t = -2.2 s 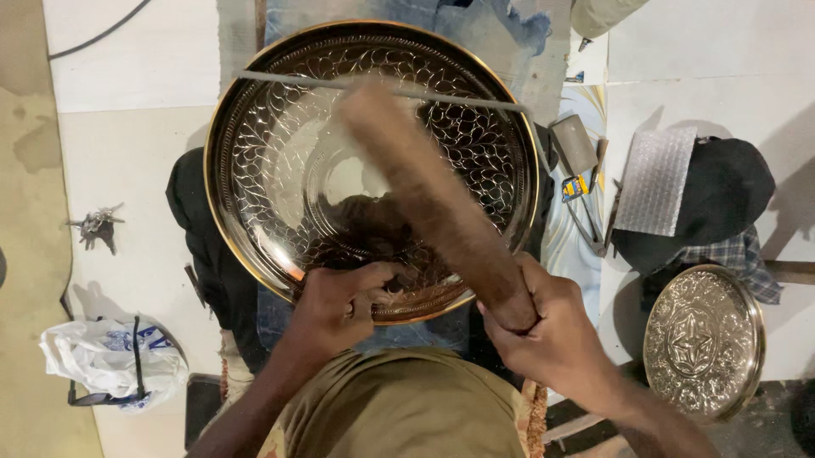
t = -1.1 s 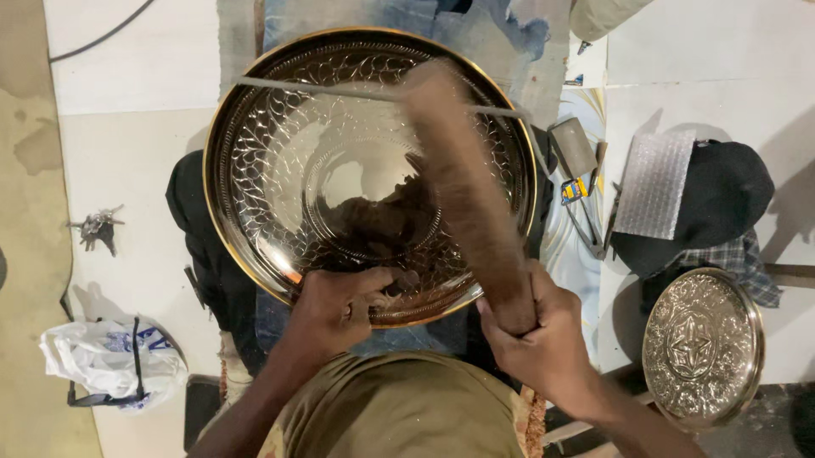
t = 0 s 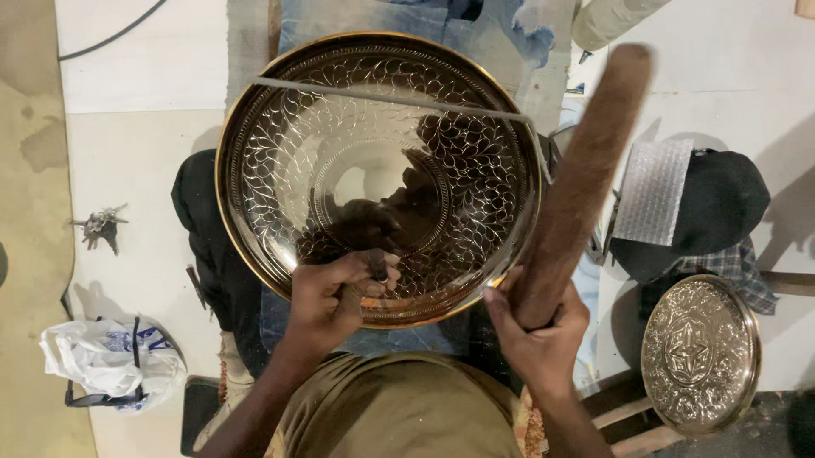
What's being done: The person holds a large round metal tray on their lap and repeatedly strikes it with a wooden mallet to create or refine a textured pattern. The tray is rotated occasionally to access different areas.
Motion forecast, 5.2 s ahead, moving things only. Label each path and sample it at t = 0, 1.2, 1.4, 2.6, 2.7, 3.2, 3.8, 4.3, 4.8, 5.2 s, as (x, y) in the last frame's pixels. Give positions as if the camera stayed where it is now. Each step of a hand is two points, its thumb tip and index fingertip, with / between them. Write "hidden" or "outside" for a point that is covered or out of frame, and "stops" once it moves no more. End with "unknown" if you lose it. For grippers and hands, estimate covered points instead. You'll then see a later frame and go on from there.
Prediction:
wooden stick mallet: (582, 188) (545, 204) (465, 234) (400, 256) (430, 218) (398, 264) (409, 266) (449, 250) (481, 250) (487, 264)
small metal chisel: (378, 267) (391, 277) (395, 283) (394, 283) (394, 283) hidden hidden (399, 286) (403, 290) (404, 294)
left hand: (365, 271)/(383, 268) (359, 298)/(388, 265) (358, 302)/(389, 272) (355, 309)/(389, 278) (356, 307)/(389, 279) (356, 308)/(390, 272) (356, 311)/(391, 274) (356, 306)/(393, 276) (352, 306)/(392, 281) (350, 308)/(392, 285)
right hand: (490, 292)/(512, 286) (490, 302)/(508, 288) (478, 335)/(499, 310) (492, 343)/(490, 295) (489, 340)/(498, 277) (479, 342)/(479, 291) (479, 347)/(485, 310) (473, 340)/(489, 313) (472, 352)/(487, 323) (462, 344)/(481, 316)

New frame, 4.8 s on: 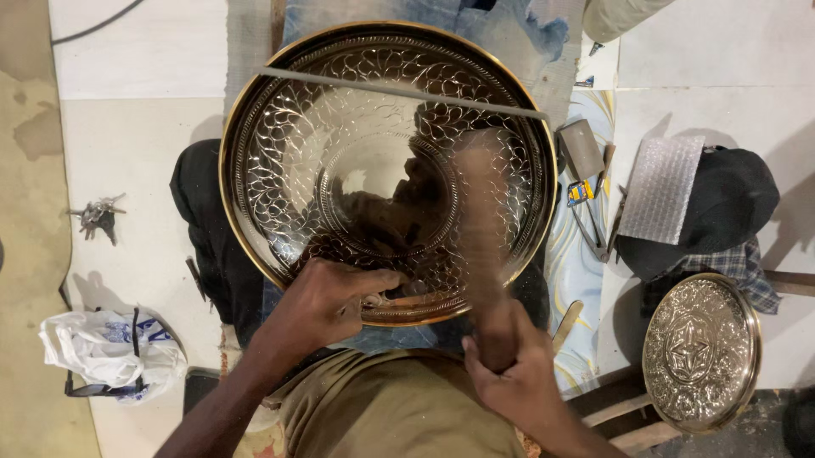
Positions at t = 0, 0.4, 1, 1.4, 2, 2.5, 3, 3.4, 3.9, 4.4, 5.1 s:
wooden stick mallet: (486, 248) (494, 263) (513, 265) (460, 267) (426, 283) (442, 265) (448, 248) (377, 231) (353, 261) (348, 250) (335, 246)
small metal chisel: (407, 288) (408, 292) (442, 412) (438, 415) (431, 421) (425, 427) (373, 266) (384, 279) (382, 296) stops
left hand: (355, 303)/(396, 279) (353, 305)/(396, 283) (420, 404)/(440, 397) (421, 447)/(446, 436) (409, 457)/(440, 451) (388, 415)/(422, 400) (364, 291)/(374, 253) (366, 291)/(378, 258) (368, 290)/(376, 283) (370, 293)/(382, 274) (365, 298)/(380, 266)
right hand: (476, 351)/(492, 322) (467, 344)/(486, 316) (448, 376)/(460, 353) (444, 381)/(455, 350) (435, 396)/(439, 353) (441, 393)/(445, 347) (451, 357)/(468, 331) (490, 327)/(481, 276) (502, 304)/(486, 277) (499, 316)/(479, 260) (495, 321)/(483, 273)

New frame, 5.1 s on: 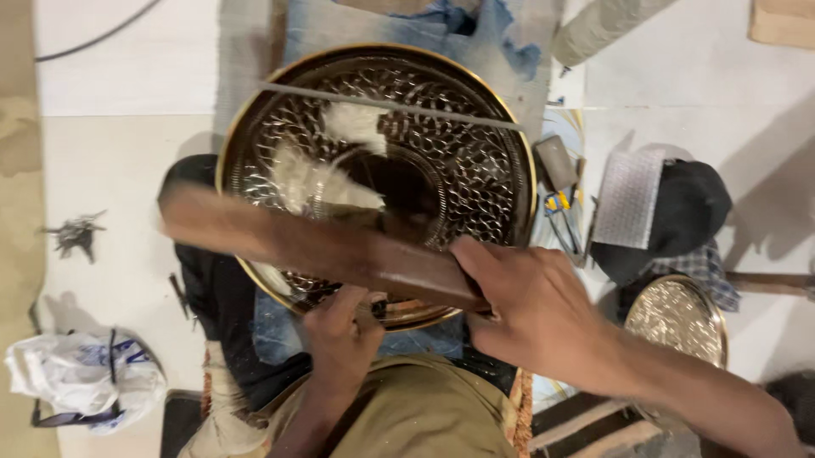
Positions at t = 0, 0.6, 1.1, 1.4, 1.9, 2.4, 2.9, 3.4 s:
wooden stick mallet: (331, 251) (335, 246) (344, 260) (335, 242) (340, 250) (342, 257) (361, 211) (383, 192)
small metal chisel: (376, 302) (375, 300) (374, 304) (374, 294) (374, 296) (374, 305) (382, 280) (390, 277)

